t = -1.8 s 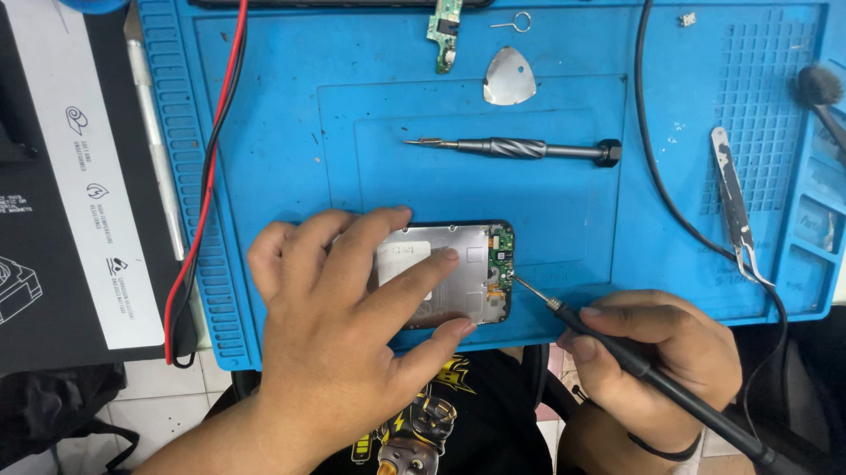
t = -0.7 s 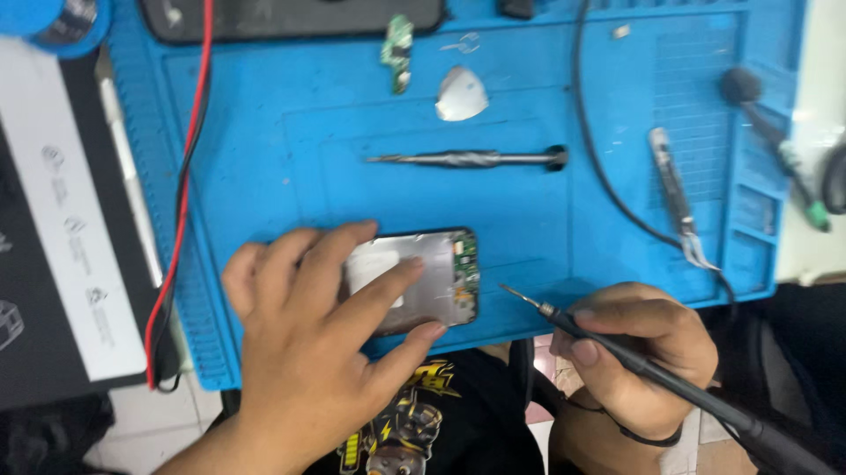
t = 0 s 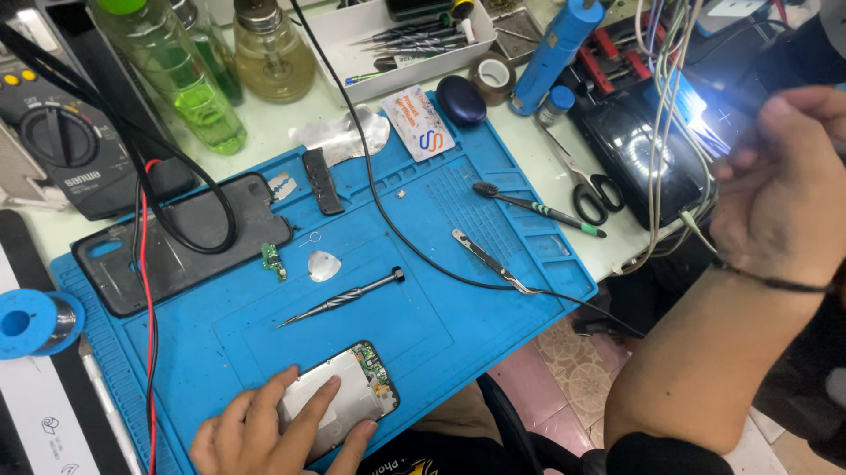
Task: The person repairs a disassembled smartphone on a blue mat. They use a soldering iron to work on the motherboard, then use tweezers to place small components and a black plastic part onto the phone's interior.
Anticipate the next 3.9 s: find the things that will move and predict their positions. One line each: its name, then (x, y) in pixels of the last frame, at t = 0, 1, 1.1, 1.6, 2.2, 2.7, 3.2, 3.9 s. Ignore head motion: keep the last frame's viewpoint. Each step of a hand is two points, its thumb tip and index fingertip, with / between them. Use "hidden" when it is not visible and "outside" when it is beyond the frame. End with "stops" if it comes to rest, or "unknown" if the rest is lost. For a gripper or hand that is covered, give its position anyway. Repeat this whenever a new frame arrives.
disassembled smartphone: (301, 409) (301, 409) (301, 409) (301, 409) (301, 409) (301, 409) (324, 407) (268, 426)
left hand: (364, 431)/(327, 390) (362, 413)/(337, 370) (346, 409)/(336, 370) (357, 403)/(334, 362) (367, 413)/(329, 378) (371, 425)/(333, 387) (363, 443)/(321, 357) (306, 411)/(293, 348)
right hand: (776, 118)/(780, 116) outside outside outside outside (627, 52)/(609, 34) (432, 380)/(424, 354) (373, 375)/(360, 351)

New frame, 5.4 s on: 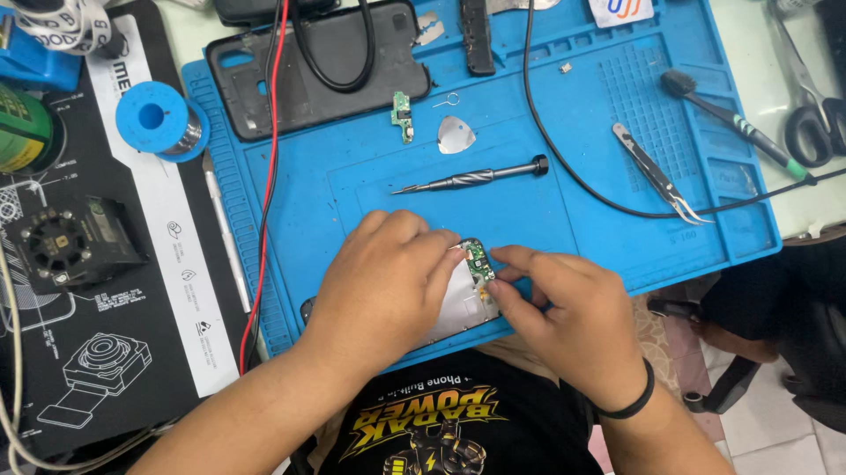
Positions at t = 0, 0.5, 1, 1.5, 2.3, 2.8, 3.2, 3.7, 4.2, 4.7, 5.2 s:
disassembled smartphone: (449, 298) (455, 290) (458, 289) (459, 288) (456, 293) (461, 293) (467, 298) (469, 302) (464, 302) (449, 296) (449, 303)
curved metal tweezers: (654, 174) (654, 174) (654, 174) (654, 174) (654, 174) (654, 174) (654, 174) (654, 174) (654, 174) (654, 174) (674, 208)
left hand: (460, 258)/(458, 246) (470, 299)/(467, 247) (468, 299)/(467, 249) (469, 299)/(473, 250) (468, 301)/(470, 254) (463, 282)/(471, 252) (469, 268)/(465, 254) (467, 271)/(466, 258) (461, 272)/(461, 265) (455, 261)/(453, 249) (462, 277)/(459, 251)
right hand: (494, 291)/(496, 255) (495, 287)/(495, 268) (494, 285)/(494, 268) (500, 279)/(501, 246) (510, 280)/(513, 245) (505, 286)/(506, 248) (513, 275)/(513, 254) (508, 277)/(508, 261) (513, 272)/(514, 262) (581, 274)/(589, 254) (701, 179)/(711, 150)

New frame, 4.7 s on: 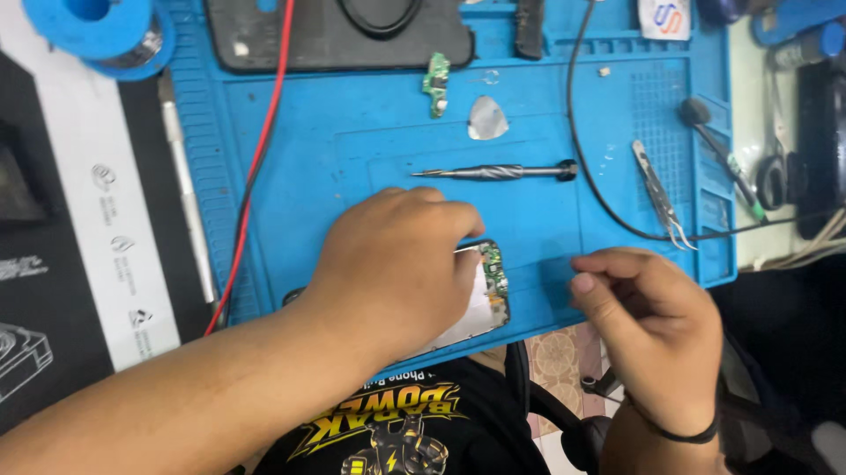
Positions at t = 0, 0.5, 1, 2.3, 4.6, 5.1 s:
disassembled smartphone: (471, 298) (458, 302) (400, 307) stops
curved metal tweezers: (658, 194) (680, 231) (706, 275) (737, 292) (644, 171) (644, 171)
left hand: (473, 258)/(469, 244) (479, 276)/(475, 247) (581, 351)/(579, 298) (461, 370)/(430, 347) unknown
right hand: (581, 282)/(591, 263) (698, 206)/(710, 180) (695, 296)/(689, 291) (725, 310)/(722, 286) (429, 269)/(435, 246) (677, 324)/(633, 346)

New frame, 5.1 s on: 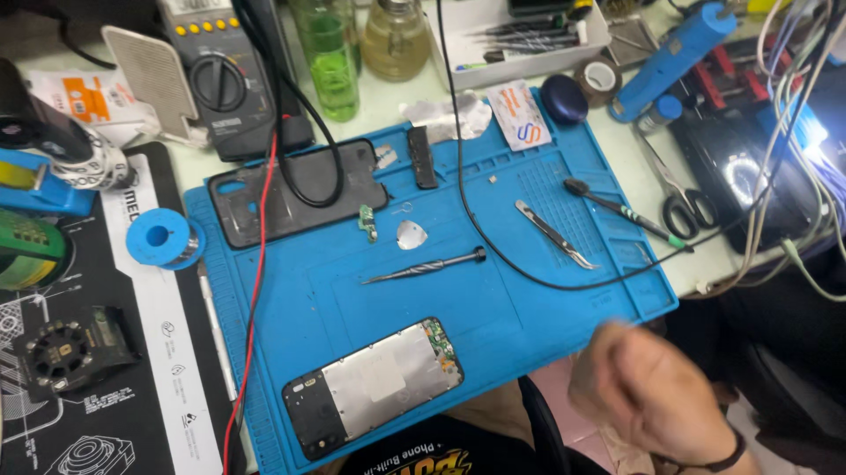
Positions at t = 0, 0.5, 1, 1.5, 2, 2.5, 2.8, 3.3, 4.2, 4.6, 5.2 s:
disassembled smartphone: (374, 388) (374, 388) (374, 388) (374, 388) (374, 388) (374, 388) (374, 388) (374, 388) (374, 388) (391, 383) (398, 385)
curved metal tweezers: (553, 235) (553, 235) (553, 235) (553, 235) (553, 235) (553, 235) (553, 235) (552, 211) (621, 221) (519, 349) (475, 362)
small black plastic cover piece: (422, 157) (422, 157) (422, 157) (421, 146) (405, 133) (401, 147) (401, 147) (401, 147) (401, 147) hidden hidden
left hand: (369, 445)/(359, 419) (367, 433)/(358, 399) (380, 462)/(369, 445) (351, 417)/(355, 421) (340, 411)/(350, 429) (354, 445)/(357, 441) (363, 460)/(349, 448) outside (399, 391)/(396, 372) (431, 324)/(420, 323) (432, 325)/(422, 317)
right hand: (594, 356)/(571, 384) (595, 266)/(580, 275) (523, 174)/(527, 158) (426, 172)/(439, 142) (422, 157)/(427, 133) (537, 107)/(545, 100) (593, 179)/(601, 167) (555, 228)/(550, 203) (615, 231)/(610, 215) (504, 350)/(500, 330) (478, 367)/(463, 335)

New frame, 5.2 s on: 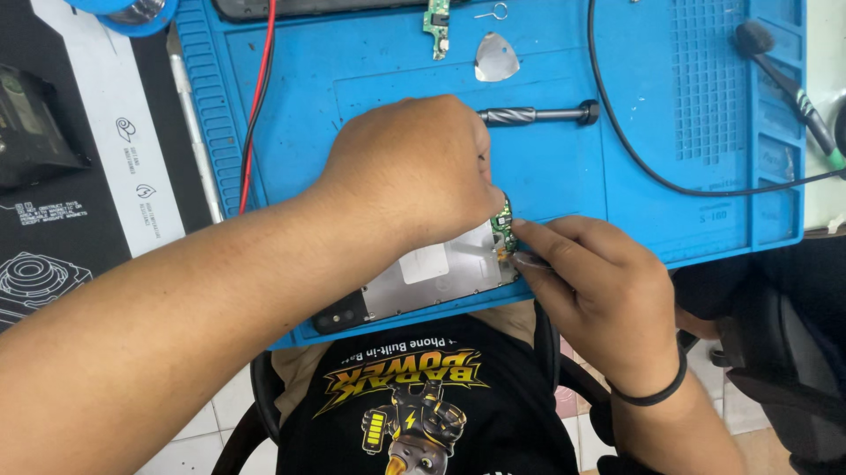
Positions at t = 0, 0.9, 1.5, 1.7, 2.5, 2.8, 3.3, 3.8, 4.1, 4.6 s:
disassembled smartphone: (420, 267) (436, 277) (450, 279) (458, 279) (446, 280) (448, 281) (456, 286) (457, 285) (458, 285) (467, 287)
curved metal tweezers: (531, 260) (631, 254) (569, 221) (554, 222) (544, 226) (541, 226) (557, 225) (546, 230) stops
left hand: (483, 205)/(470, 192) (491, 208)/(471, 198) (493, 208)/(468, 197) (500, 208)/(473, 193) (488, 212)/(472, 207) (481, 222)/(474, 203) stops
right hand: (525, 265)/(519, 224) (661, 269)/(647, 249) (582, 238)/(577, 213) (569, 227)/(575, 220) (556, 231)/(567, 229) (554, 231)/(562, 226) (571, 231)/(583, 224) (558, 237)/(567, 228) (555, 234)/(567, 226) (554, 230)/(566, 225)

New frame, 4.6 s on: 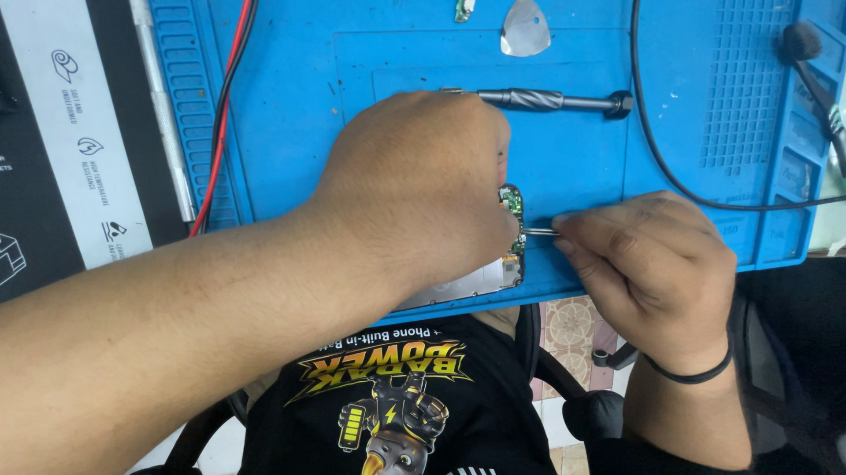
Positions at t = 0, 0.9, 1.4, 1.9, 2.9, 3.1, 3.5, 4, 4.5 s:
disassembled smartphone: (457, 285) (472, 281) (475, 280) (480, 279) (474, 280) (473, 280) (477, 280) (480, 277) (484, 277)
left hand: (475, 218)/(478, 199) (489, 222)/(470, 205) (482, 217)/(473, 203) (489, 215)/(475, 201) (486, 216)/(480, 198) (492, 218)/(476, 203) (492, 225)/(478, 204) stops

